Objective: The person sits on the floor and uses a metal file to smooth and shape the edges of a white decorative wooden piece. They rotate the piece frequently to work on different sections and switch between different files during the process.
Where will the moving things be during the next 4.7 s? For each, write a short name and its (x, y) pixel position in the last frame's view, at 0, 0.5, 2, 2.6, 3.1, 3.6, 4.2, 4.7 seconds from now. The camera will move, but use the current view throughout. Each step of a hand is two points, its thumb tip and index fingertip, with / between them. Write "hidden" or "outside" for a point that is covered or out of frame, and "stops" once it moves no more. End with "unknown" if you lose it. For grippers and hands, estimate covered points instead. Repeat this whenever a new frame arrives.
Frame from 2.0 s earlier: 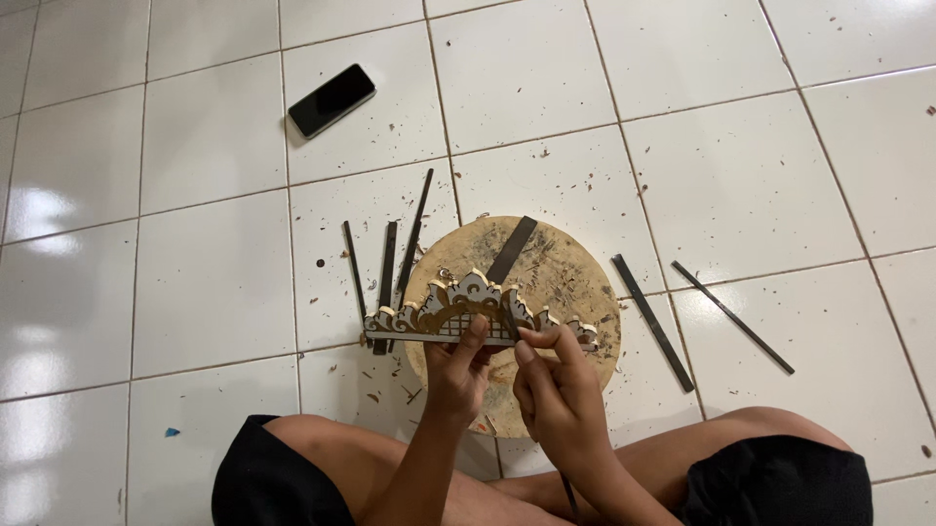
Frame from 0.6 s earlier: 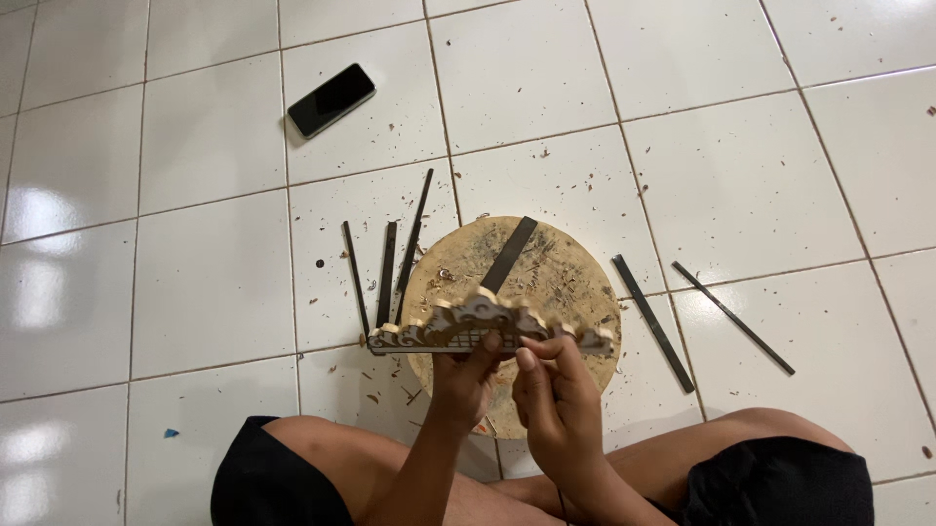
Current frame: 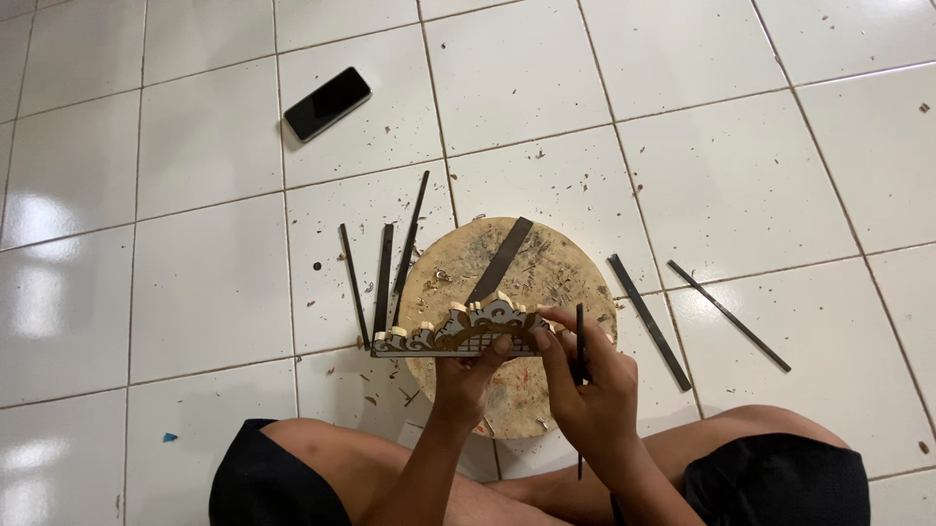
white carved wooden ornament: (491, 330) (480, 324) (492, 326) (480, 322) (493, 324) (492, 317) (474, 300) (461, 290)
thin metal carving file: (581, 389) (544, 424) (551, 417) (543, 416) (547, 411) (619, 388) (627, 361) (567, 388)
left hand: (507, 340)/(507, 318) (486, 333)/(481, 317) (505, 332)/(509, 322) (491, 328)/(486, 318) (506, 331)/(504, 325) (507, 329)/(508, 328) (484, 307)/(467, 288) (475, 305)/(456, 287)
right hand: (542, 338)/(540, 316) (517, 353)/(500, 387) (534, 330)/(519, 380) (520, 335)/(495, 390) (533, 335)/(511, 383) (628, 298)/(590, 335) (581, 296)/(569, 303) (541, 324)/(520, 323)

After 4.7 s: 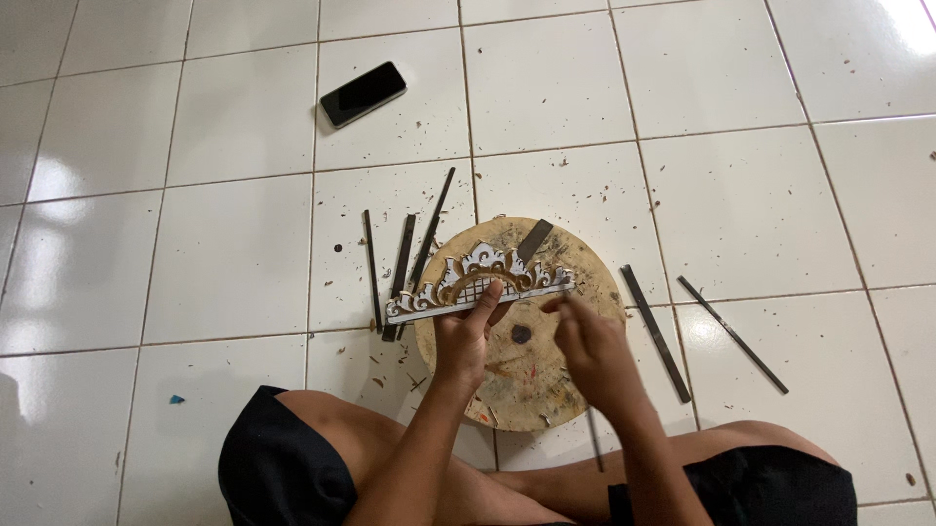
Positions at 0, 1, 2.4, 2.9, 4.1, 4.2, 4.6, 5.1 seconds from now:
white carved wooden ornament: (481, 282) (485, 283) (474, 279) (475, 276) (473, 272) (477, 276) (487, 281) (508, 276)
thin metal carving file: (582, 380) (568, 385) (567, 381) (566, 371) (605, 342) (603, 344) (589, 345) (598, 345)
left hand: (494, 297)/(477, 278) (502, 286)/(485, 267) (488, 274)/(470, 260) (488, 278)/(470, 261) (476, 286)/(462, 269) (485, 284)/(470, 262) (499, 287)/(475, 258) (510, 297)/(497, 276)
right hand: (563, 317)/(541, 315) (535, 318)/(524, 318) (529, 321)/(520, 316) (528, 316)/(513, 328) (581, 299)/(571, 299) (561, 300)/(569, 298) (526, 310)/(555, 314) (564, 297)/(580, 308)

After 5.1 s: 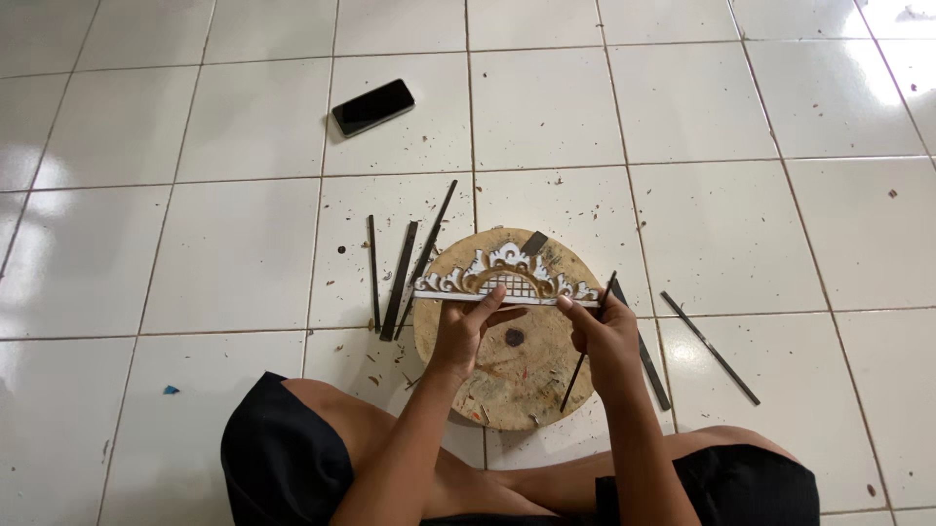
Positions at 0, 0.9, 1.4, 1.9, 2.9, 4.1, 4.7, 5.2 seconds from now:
white carved wooden ornament: (507, 278) (533, 279) (534, 286) (547, 312) (530, 313) stops
thin metal carving file: (588, 342) (612, 350) (615, 354) (631, 373) (624, 362) hidden hidden hidden
wide flat metal file: (524, 256) (524, 256) (524, 256) (524, 256) (524, 256) (500, 284) (510, 274) (510, 274)
left hand: (507, 298)/(495, 279) (466, 279)/(473, 274) (480, 287)/(468, 284) (488, 332)/(477, 322) (456, 329)/(458, 312) (440, 306)/(429, 287) (428, 295)/(433, 278) (431, 289)/(427, 290)
right hand: (559, 297)/(573, 308) (586, 306)/(604, 310) (583, 310)/(599, 317) (587, 332)/(604, 332) (578, 345)/(597, 322) (578, 352)/(604, 322) (589, 341)/(602, 325) (589, 341)/(599, 330)

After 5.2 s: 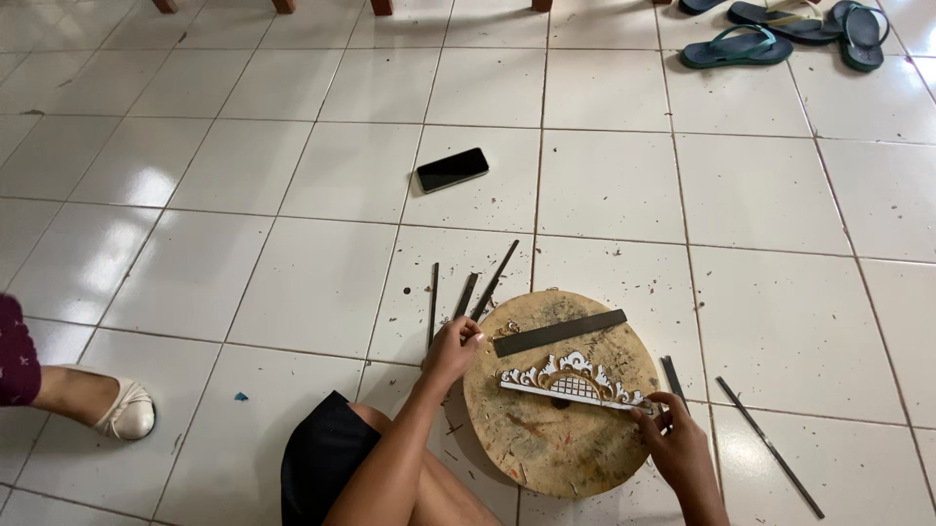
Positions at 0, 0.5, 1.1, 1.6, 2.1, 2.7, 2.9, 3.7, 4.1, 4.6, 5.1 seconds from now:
left hand: (483, 337)/(480, 338) (478, 333)/(475, 332) (479, 339)/(477, 336) (486, 318)/(474, 322) (504, 319)/(484, 303) (513, 333)/(508, 332) (466, 302)/(466, 306) (480, 318)/(477, 314) (481, 320)/(479, 319) (517, 389)/(518, 368) (508, 380)/(512, 367)

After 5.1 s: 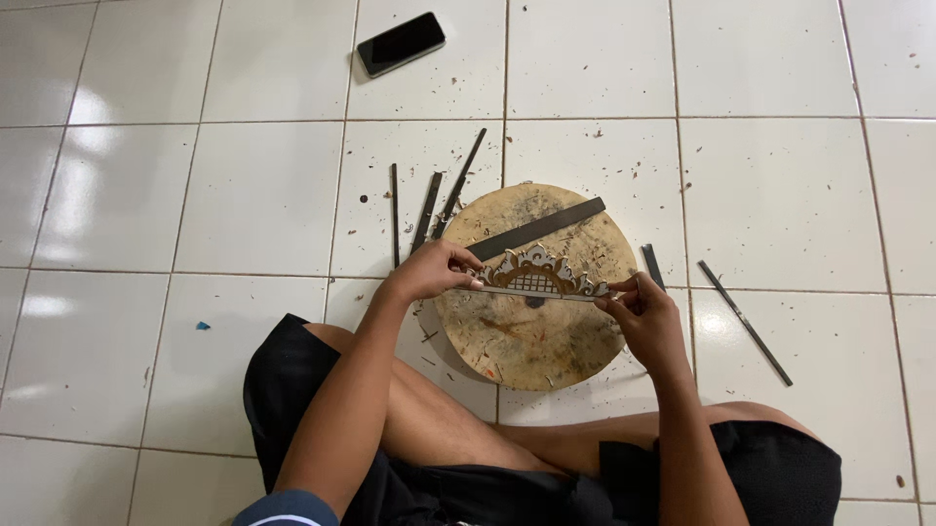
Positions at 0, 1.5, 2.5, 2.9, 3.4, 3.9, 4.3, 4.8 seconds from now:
white carved wooden ornament: (534, 276) (530, 274) (533, 273) (536, 274) (524, 299) stops
left hand: (477, 286)/(482, 272) (494, 271)/(491, 272) (500, 274)/(499, 274) (504, 280)/(502, 277) (518, 303)/(534, 268) (521, 297)/(532, 265) (524, 297)/(533, 265) (526, 303)/(535, 271)
right hand: (597, 304)/(610, 292) (619, 282)/(626, 278) (606, 283)/(598, 279) (611, 287)/(599, 296) (603, 292)/(620, 273) (578, 308)/(562, 309) (563, 308)/(551, 308) (559, 311)/(549, 312)

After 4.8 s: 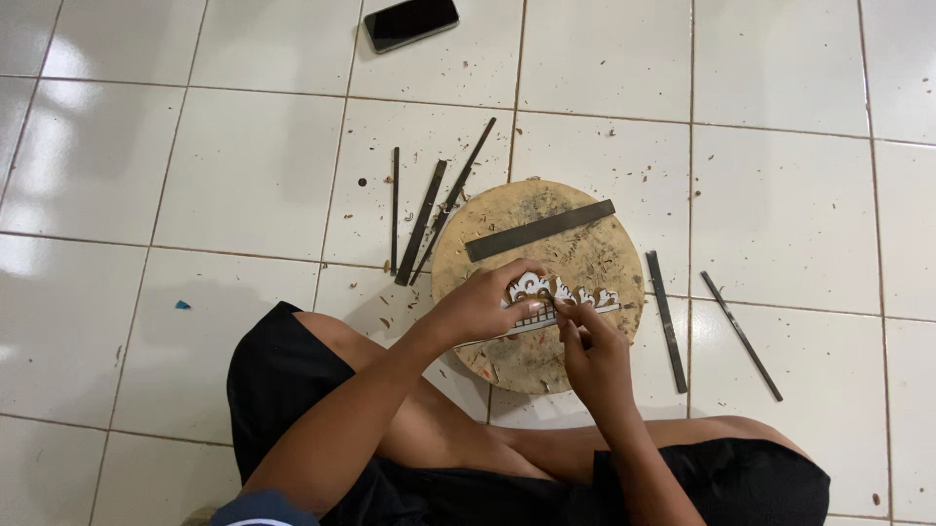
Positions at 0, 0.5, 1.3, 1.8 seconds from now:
thin metal carving file: (607, 370) (610, 374) (620, 362) (627, 362)
left hand: (535, 309)/(546, 276) (535, 319)/(552, 286) (530, 309)/(544, 281) (528, 322)/(545, 296)

